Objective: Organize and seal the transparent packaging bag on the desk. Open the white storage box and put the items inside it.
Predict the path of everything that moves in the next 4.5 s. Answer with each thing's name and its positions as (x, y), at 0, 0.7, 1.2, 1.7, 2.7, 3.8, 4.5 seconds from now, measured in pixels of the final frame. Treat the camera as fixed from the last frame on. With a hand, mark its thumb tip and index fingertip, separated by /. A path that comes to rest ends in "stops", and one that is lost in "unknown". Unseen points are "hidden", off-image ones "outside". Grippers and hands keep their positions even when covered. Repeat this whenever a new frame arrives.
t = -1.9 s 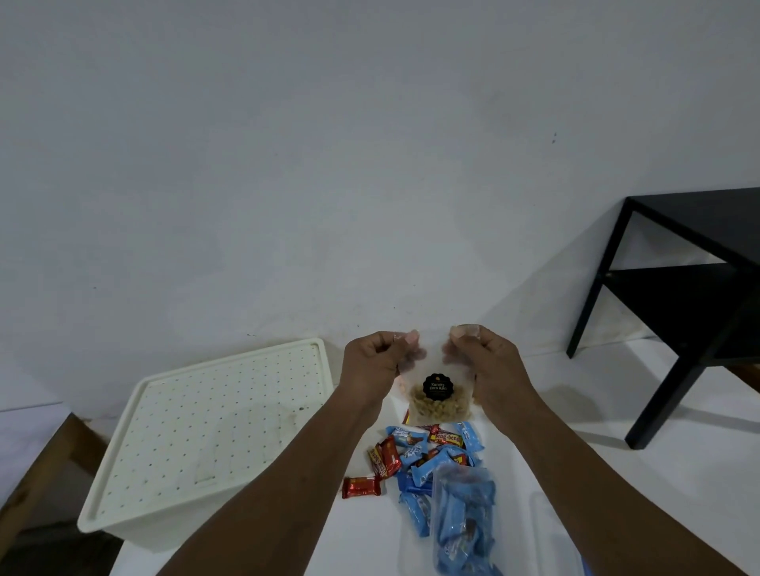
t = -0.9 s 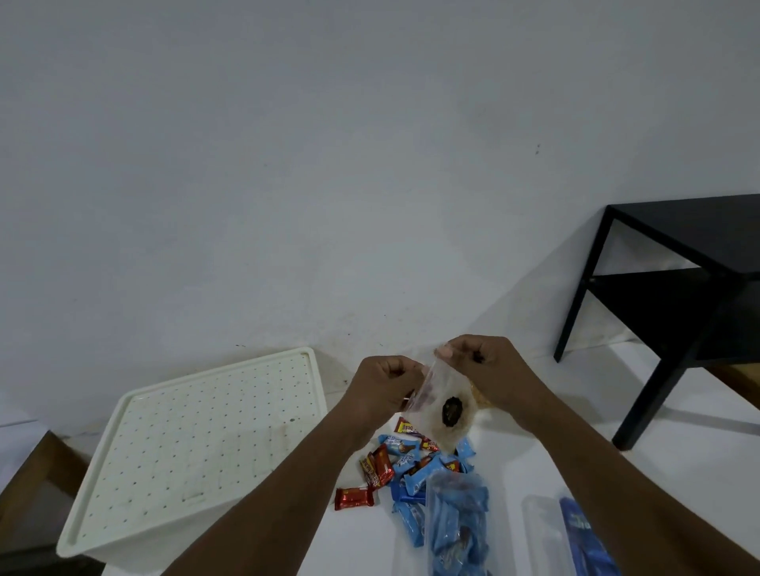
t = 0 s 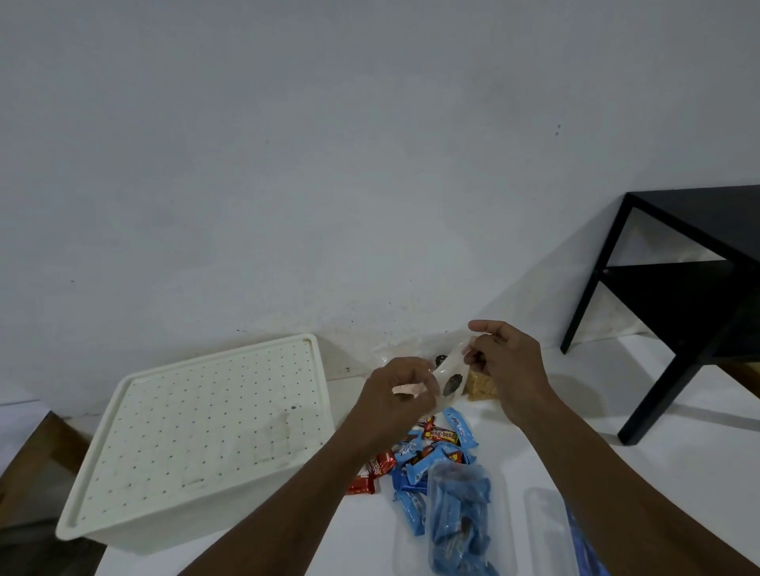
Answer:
white perforated box lid: (204, 430) (204, 430) (204, 430) (204, 430) (238, 418) (217, 433) outside
left hand: (432, 393)/(439, 392) (433, 377)/(445, 367) (435, 379)/(438, 373) (348, 385)/(340, 365) (167, 494)/(129, 452) (74, 538)/(23, 504) outside
right hand: (476, 342)/(469, 327) (472, 371)/(463, 368) (467, 370)/(462, 370) (368, 353)/(365, 352) (274, 434)/(296, 400) (263, 474)/(292, 433) outside

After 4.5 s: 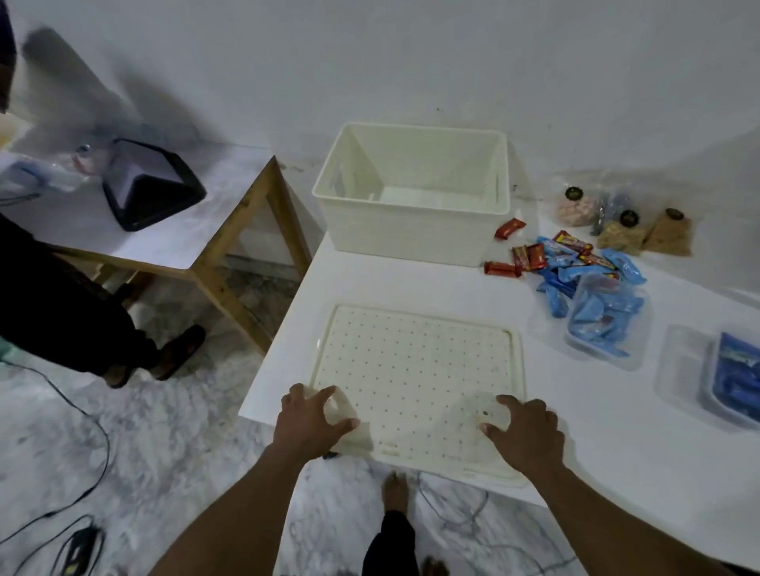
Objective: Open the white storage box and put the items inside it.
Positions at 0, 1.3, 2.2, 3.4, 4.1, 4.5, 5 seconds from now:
clear bag of pale yellow snacks: (622, 230) (622, 230) (631, 211) (427, 171) (431, 178) stops
clear bag of orange-brown snacks: (671, 232) (671, 232) (672, 223) (452, 190) (462, 182) (468, 178) (468, 178)
clear bag of pink candies: (576, 207) (576, 207) (576, 207) (576, 207) (577, 202) (578, 200) (569, 224)
clear bag of dark snacks: (610, 209) (610, 209) (610, 209) (610, 209) (610, 209) (619, 214) (602, 237)
left hand: (359, 419)/(332, 385) (623, 202)/(619, 196) (612, 208)/(632, 200) (412, 180)/(428, 164) (515, 136)/(521, 133) (597, 192)/(590, 185) (578, 218)/(582, 199)
right hand: (480, 420)/(499, 398) (695, 226)/(697, 223) (687, 219)/(691, 212) (466, 191)/(463, 177) (560, 135)/(557, 136) (646, 201)/(648, 195) (619, 216)/(617, 204)

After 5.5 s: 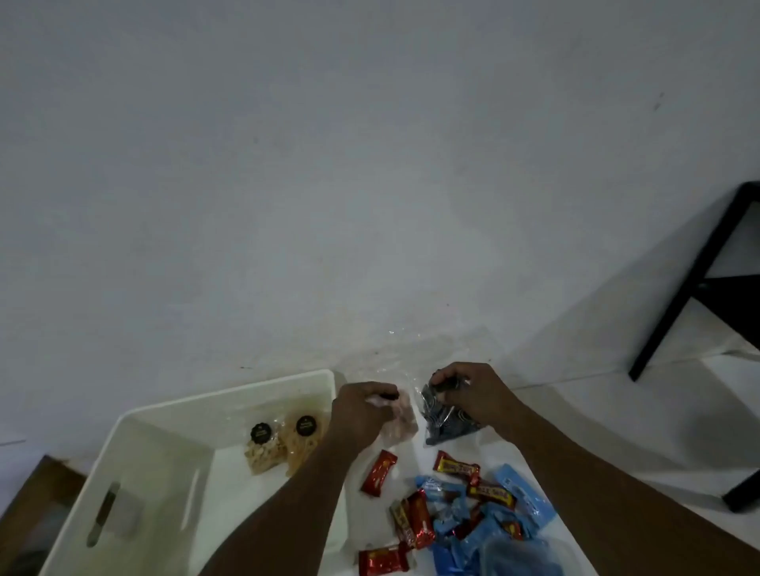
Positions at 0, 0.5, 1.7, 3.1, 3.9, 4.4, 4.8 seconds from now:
clear bag of pink candies: (397, 413) (220, 463) (244, 478) stops
clear bag of dark snacks: (446, 413) (282, 450) (294, 475) stops
clear tub of light blue packets: (519, 559) (519, 559) (519, 559) outside (202, 447) (140, 507) (130, 519)
clear tub of dark blue packets: hidden hidden hidden outside (165, 563) (116, 570) outside
left hand: (398, 415)/(401, 395) (192, 475)/(208, 451) (372, 501)/(379, 492) outside (194, 471)/(180, 427) (147, 541)/(141, 491) (158, 524)/(152, 496)
right hand: (445, 403)/(438, 389) (274, 442)/(254, 438) (446, 507)/(438, 511) outside (206, 440)/(235, 405) (159, 525)/(178, 493) (183, 504)/(183, 488)

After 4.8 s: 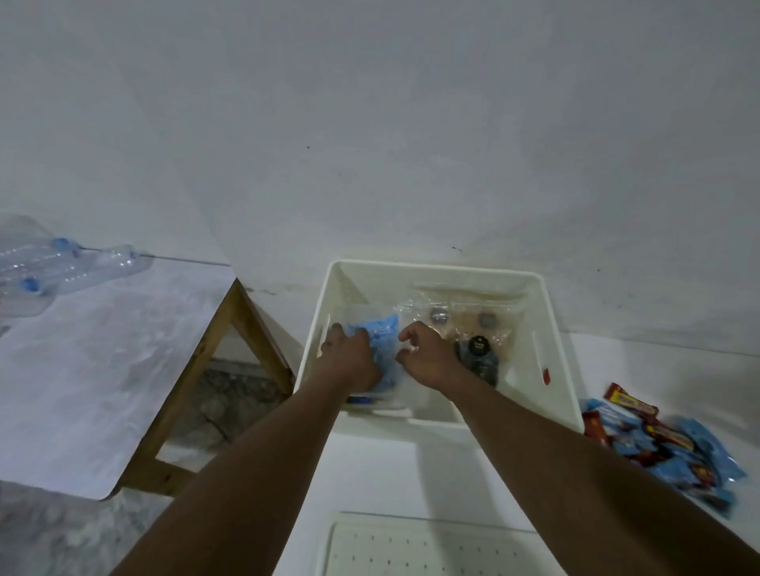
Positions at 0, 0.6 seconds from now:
clear tub of light blue packets: (372, 353) (428, 376)
clear tub of dark blue packets: (369, 398) (435, 412)
handful of blue, red and yellow wrapped candies: (682, 449) (665, 444)
left hand: (379, 364)/(364, 340) (715, 471)/(698, 420)
right hand: (400, 354)/(398, 341) (709, 453)/(708, 418)

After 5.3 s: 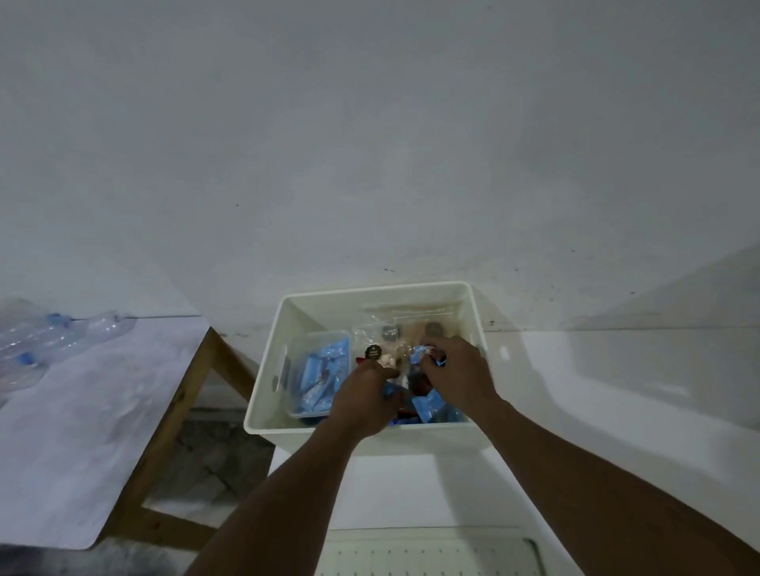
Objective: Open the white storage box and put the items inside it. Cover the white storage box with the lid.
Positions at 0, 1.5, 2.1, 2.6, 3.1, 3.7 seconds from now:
white perforated box lid: (422, 556) (424, 565) (412, 433) (393, 361) (405, 354) (391, 343)
left hand: (402, 390)/(403, 375) outside outside (293, 416)/(264, 398) (311, 372)/(283, 351) (319, 407)/(290, 380)
right hand: (424, 359)/(418, 342) outside outside/(574, 564) (471, 398)/(475, 380) (486, 354)/(484, 340) (459, 397)/(469, 367)

